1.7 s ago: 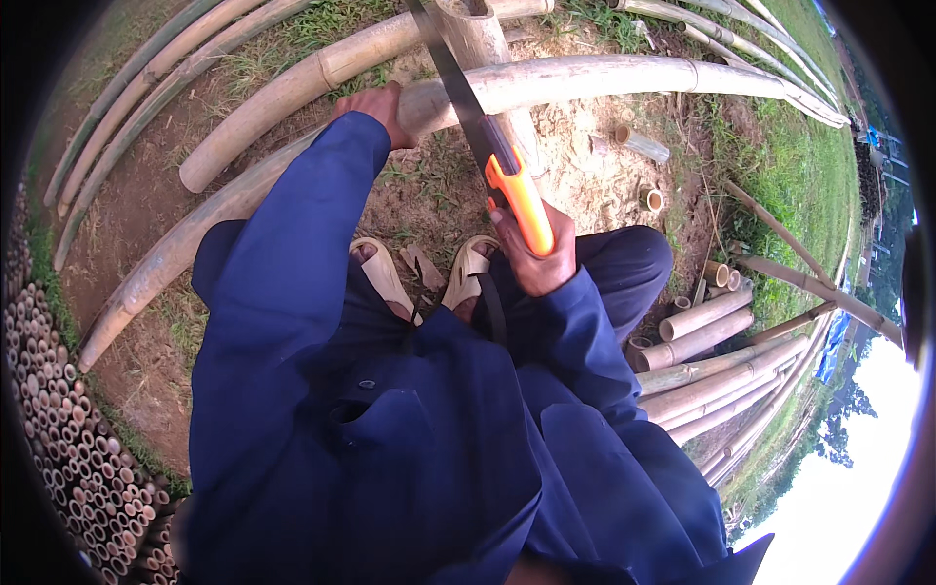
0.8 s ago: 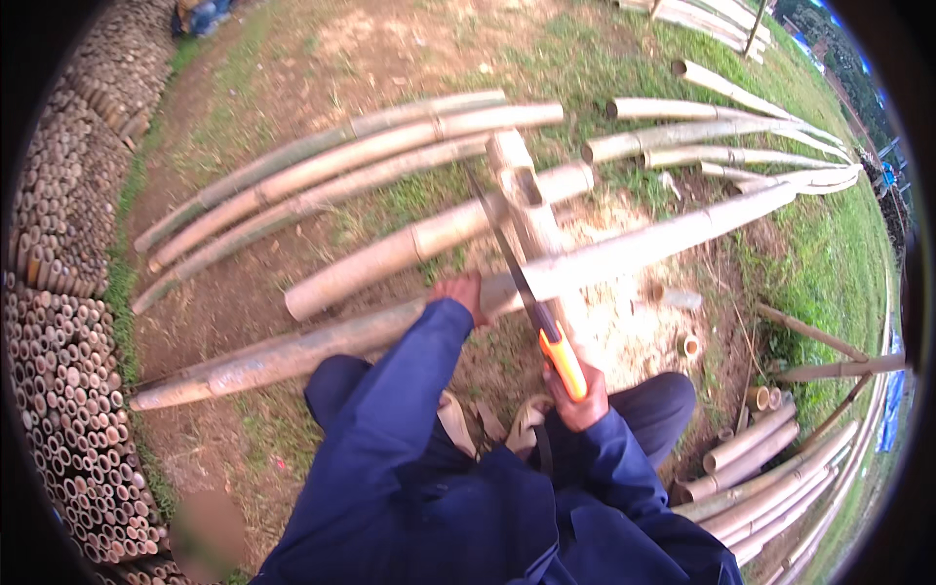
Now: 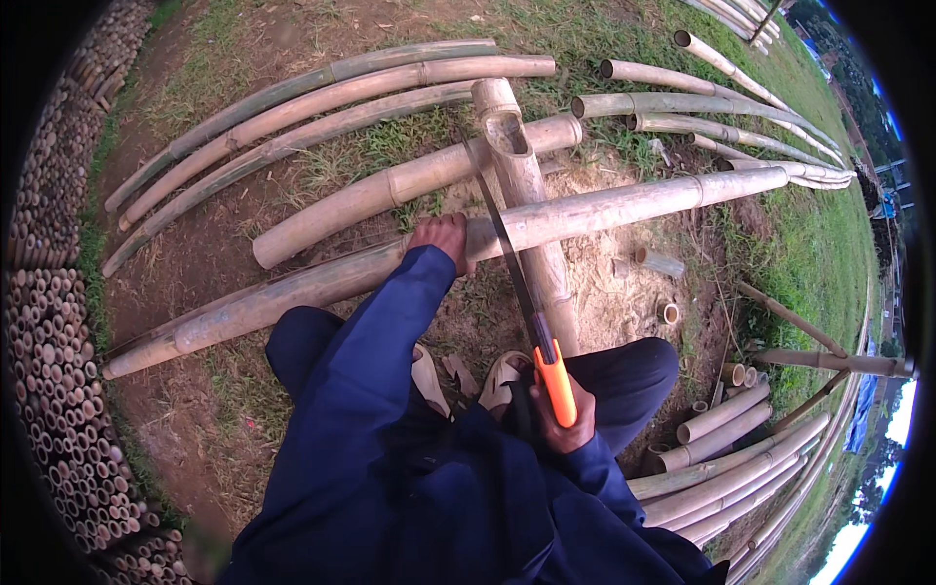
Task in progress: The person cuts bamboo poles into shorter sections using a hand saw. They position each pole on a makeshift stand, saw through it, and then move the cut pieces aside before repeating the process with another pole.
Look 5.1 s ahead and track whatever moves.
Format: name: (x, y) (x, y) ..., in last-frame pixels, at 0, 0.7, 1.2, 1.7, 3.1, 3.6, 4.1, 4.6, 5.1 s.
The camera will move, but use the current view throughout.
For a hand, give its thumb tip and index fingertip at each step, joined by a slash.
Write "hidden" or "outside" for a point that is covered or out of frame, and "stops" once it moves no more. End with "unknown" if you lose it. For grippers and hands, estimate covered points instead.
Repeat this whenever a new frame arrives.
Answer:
hand saw with orange handle: (532, 316) (543, 331) (530, 268) (526, 252) (524, 265) (532, 283) (537, 315) (545, 341) (554, 366)
shorter pale bamboo pole section: (658, 197) (643, 197) (650, 197) (649, 199) (648, 193) (647, 193) (642, 190) stops
right hand: (536, 392)/(542, 381) (543, 394)/(546, 375) (540, 348)/(542, 340) (531, 338)/(534, 331) (530, 346)/(534, 338) (535, 364)/(539, 342) (541, 385)/(544, 370) (551, 408)/(555, 386) (556, 416)/(560, 392)

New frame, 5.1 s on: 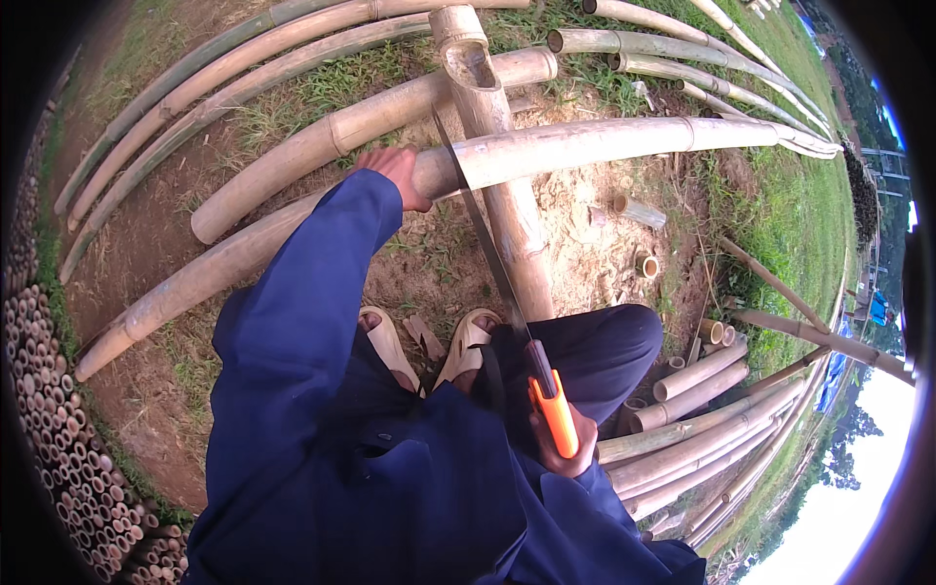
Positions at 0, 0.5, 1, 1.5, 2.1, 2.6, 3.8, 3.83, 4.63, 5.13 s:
hand saw with orange handle: (526, 339) (531, 355) (523, 313) (472, 179) (526, 332) (528, 338) (503, 275) (516, 305) (479, 168) (477, 177)
long greenish bamboo pole section: (237, 257) (237, 257) (232, 252) (257, 239) (228, 244) (229, 231) (219, 231) (220, 230) (237, 197) (236, 195)
shorter pale bamboo pole section: (632, 137) (632, 135) (636, 132) (642, 141) (627, 129) (627, 124) (627, 122) (629, 123) (649, 123) (645, 125)
left hand: (424, 207)/(406, 164) (421, 201)/(403, 163) (423, 199)/(406, 163) (300, 163)/(285, 119) (310, 231)/(298, 182) (306, 225)/(298, 181) (309, 222)/(298, 170) (308, 221)/(298, 169) (315, 204)/(312, 156) (309, 202)/(307, 154)
right hand: (530, 397)/(534, 370) (532, 412)/(537, 388) (520, 372)/(522, 351) (478, 261)/(482, 257) (531, 402)/(536, 377) (531, 401)/(536, 378) (506, 342)/(510, 328) (519, 376)/(522, 358) (483, 252)/(492, 254) (480, 257)/(488, 257)

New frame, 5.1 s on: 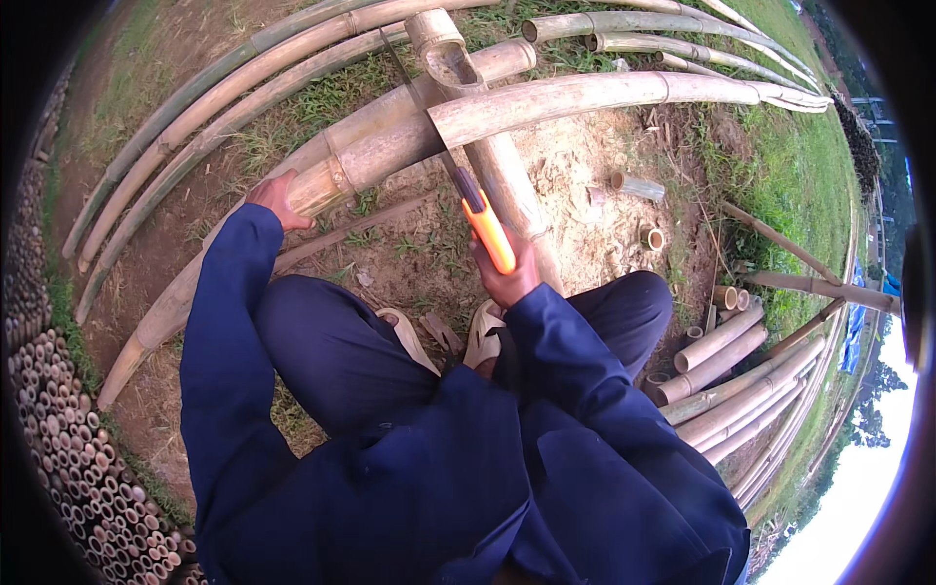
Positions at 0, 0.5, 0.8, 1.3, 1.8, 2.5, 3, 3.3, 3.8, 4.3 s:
hand saw with orange handle: (458, 171) (450, 173) (445, 168) (486, 227) (468, 210) (479, 250) (470, 229) (466, 225) (485, 249) (481, 235)
long greenish bamboo pole section: (234, 228) (230, 222) (234, 240) (238, 243) (243, 244) (247, 249) (250, 283) (255, 292) (253, 283) (248, 279)
shorter pale bamboo pole section: (607, 91) (603, 86) (599, 83) (592, 102) (595, 119) (592, 122) (604, 157) (602, 154) (594, 116) (594, 116)
left hand: (304, 223)/(295, 179) (302, 230)/(290, 182) (296, 231)/(278, 181) (298, 238)/(290, 188) (301, 249)/(295, 194) (305, 254)/(314, 216) (318, 282)/(326, 244) (323, 268)/(312, 235) (314, 274)/(310, 233) (310, 277)/(301, 224)
right hand: (474, 246)/(481, 245) (467, 255)/(471, 249) (461, 242)/(467, 236) (509, 303)/(513, 298) (483, 288)/(490, 287) (487, 309)/(494, 303) (485, 305)/(495, 305) (481, 295)/(486, 291) (502, 328)/(506, 318) (508, 309)/(509, 304)

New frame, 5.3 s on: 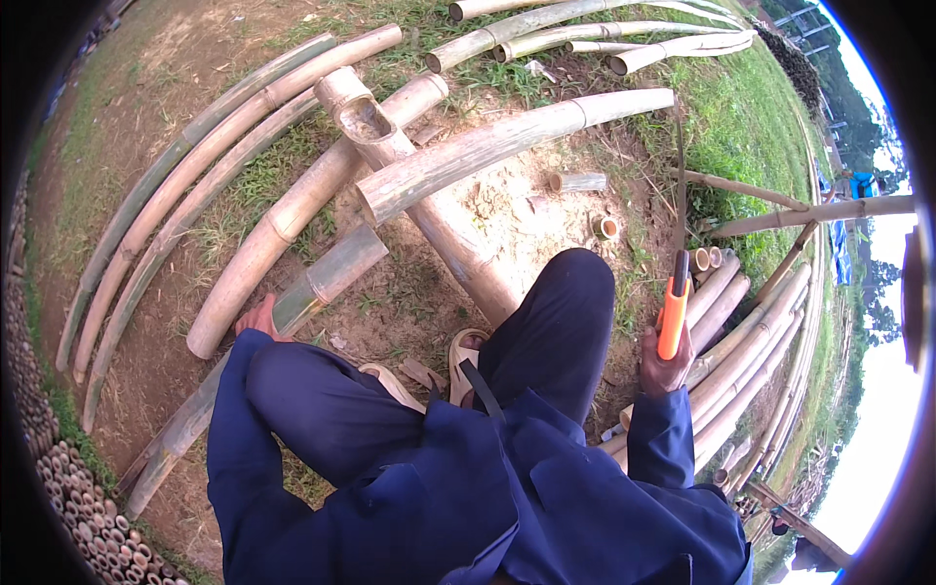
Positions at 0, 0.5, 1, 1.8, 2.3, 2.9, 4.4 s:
hand saw with orange handle: (680, 252) (621, 303) (633, 283) stops
long greenish bamboo pole section: (252, 339) (261, 374) (224, 355) (217, 343) (178, 275) (143, 173) (197, 133)
shorter pale bamboo pole section: (519, 132) (519, 132) (519, 132) (519, 132) (519, 132) (519, 132) (594, 168)
left hand: (286, 341)/(272, 299) (315, 334)/(305, 312) (271, 327)/(255, 288) (165, 398)/(193, 374) (132, 305)/(163, 288) (284, 427)/(272, 415) (516, 267)/(471, 239)
right hand: (654, 327)/(664, 318) (594, 342)/(602, 328) (372, 258)/(348, 184) (461, 146)/(427, 111) (491, 167)/(479, 114) (377, 57)/(367, 20) (628, 196)/(583, 206)

